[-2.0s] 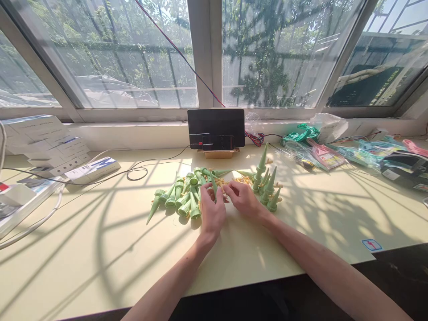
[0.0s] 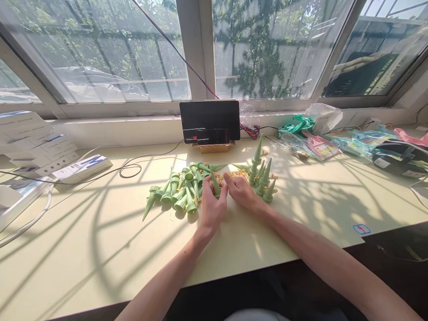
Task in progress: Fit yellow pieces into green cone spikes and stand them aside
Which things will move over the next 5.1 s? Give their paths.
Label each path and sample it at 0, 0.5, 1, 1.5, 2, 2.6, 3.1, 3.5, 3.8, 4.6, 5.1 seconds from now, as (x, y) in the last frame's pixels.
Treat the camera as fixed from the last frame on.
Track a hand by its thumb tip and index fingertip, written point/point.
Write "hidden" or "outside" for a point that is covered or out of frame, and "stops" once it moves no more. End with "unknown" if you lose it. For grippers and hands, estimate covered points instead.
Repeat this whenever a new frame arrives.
green cone spike: (215, 185) (210, 184) (208, 183) stops
left hand: (228, 185)/(219, 178) (222, 182)/(214, 178) (219, 181)/(212, 178) (213, 180)/(208, 178) (215, 180)/(208, 177) (216, 179)/(210, 178) (212, 178)/(211, 178) (213, 177)/(213, 178) (213, 177)/(214, 180) stops

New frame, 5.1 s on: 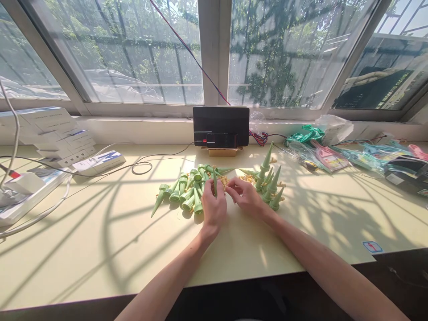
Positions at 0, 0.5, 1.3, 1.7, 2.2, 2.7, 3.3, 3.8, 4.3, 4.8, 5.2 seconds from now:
right hand: (223, 188)/(229, 193) (225, 185)/(236, 197) (223, 191)/(224, 193) (224, 190)/(229, 196) (226, 187)/(235, 199) (223, 189)/(230, 197) (224, 190)/(231, 198) (225, 188)/(235, 200) (223, 190)/(228, 195) (224, 189)/(231, 197) (226, 186)/(234, 199)

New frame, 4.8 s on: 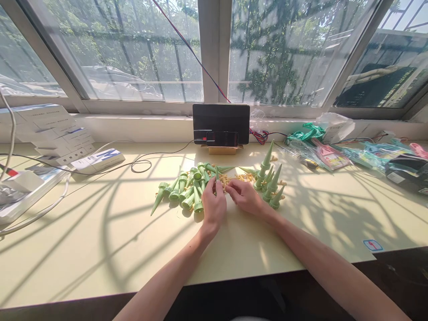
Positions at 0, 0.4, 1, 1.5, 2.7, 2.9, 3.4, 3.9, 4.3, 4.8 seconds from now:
green cone spike: (215, 184) (216, 184) (218, 181) (215, 184) (219, 180) (221, 179) (224, 181) stops
small yellow valve piece: (224, 188) (226, 187) (225, 186) (223, 187) (227, 186) (228, 185) (230, 181) (232, 181) hidden hidden
left hand: (220, 179)/(222, 177) (221, 180)/(223, 177) (222, 179)/(223, 178) (221, 179)/(221, 178) (221, 179)/(225, 178) (225, 181)/(227, 177) (232, 185)/(230, 175) (235, 184)/(233, 187) (235, 182)/(229, 191) (235, 181)/(231, 190)
right hand: (224, 188)/(231, 195) (226, 185)/(234, 198) (226, 184)/(233, 196) (224, 189)/(227, 194) (227, 184)/(235, 194) (229, 182)/(236, 193) (231, 178)/(239, 194) (231, 175)/(239, 194) (227, 181)/(233, 197) (230, 179)/(236, 195)

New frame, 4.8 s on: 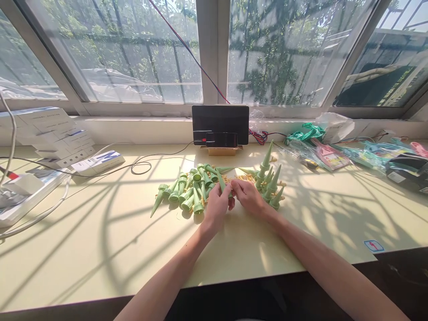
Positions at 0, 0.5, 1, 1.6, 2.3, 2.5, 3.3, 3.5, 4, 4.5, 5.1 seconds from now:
green cone spike: (222, 184) (224, 185) (225, 185) (222, 181) (221, 180) (223, 181) (231, 183) (226, 181) (222, 182) (224, 181) (227, 181)

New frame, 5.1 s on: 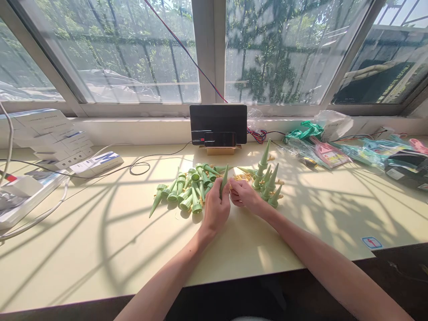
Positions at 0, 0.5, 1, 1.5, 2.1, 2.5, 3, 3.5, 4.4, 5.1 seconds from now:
green cone spike: (225, 180) (224, 181) (229, 185) (229, 186) (281, 153) (283, 158) (282, 163) (280, 167) stops
left hand: (229, 185)/(229, 190) (230, 184)/(229, 189) (232, 190)/(237, 187) (233, 195)/(231, 182) (231, 198)/(231, 186) (231, 198)/(232, 187) stops
right hand: (226, 177)/(240, 191) (226, 177)/(236, 194) (228, 179)/(231, 184) (231, 179)/(236, 186) (281, 142)/(288, 152) (281, 151)/(287, 159) (280, 153)/(290, 163) (278, 158)/(288, 167) (279, 161)/(287, 168) (281, 159)/(287, 166)

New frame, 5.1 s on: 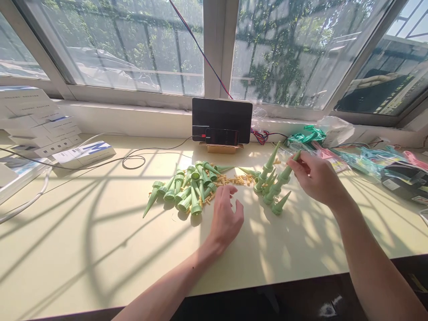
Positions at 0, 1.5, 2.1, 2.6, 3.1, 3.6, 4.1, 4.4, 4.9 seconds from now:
green cone spike: (250, 172) (250, 172) (250, 172) (250, 172) (251, 177) (245, 180) (243, 183) (244, 181) hidden
left hand: (234, 202)/(238, 195) (231, 197)/(235, 191) (235, 183)/(241, 184) (253, 181)/(258, 180) (247, 175)/(252, 177) (237, 179)/(241, 182) (233, 185)/(237, 185) (240, 184)/(247, 175) (255, 191)/(257, 183)
right hand: (288, 163)/(293, 170) (241, 174)/(242, 180) (224, 205)/(225, 210) (219, 208)/(227, 210) (219, 207)/(227, 210) (219, 207)/(226, 213) (218, 208)/(225, 213) (218, 208)/(226, 213) (219, 211)/(230, 214)

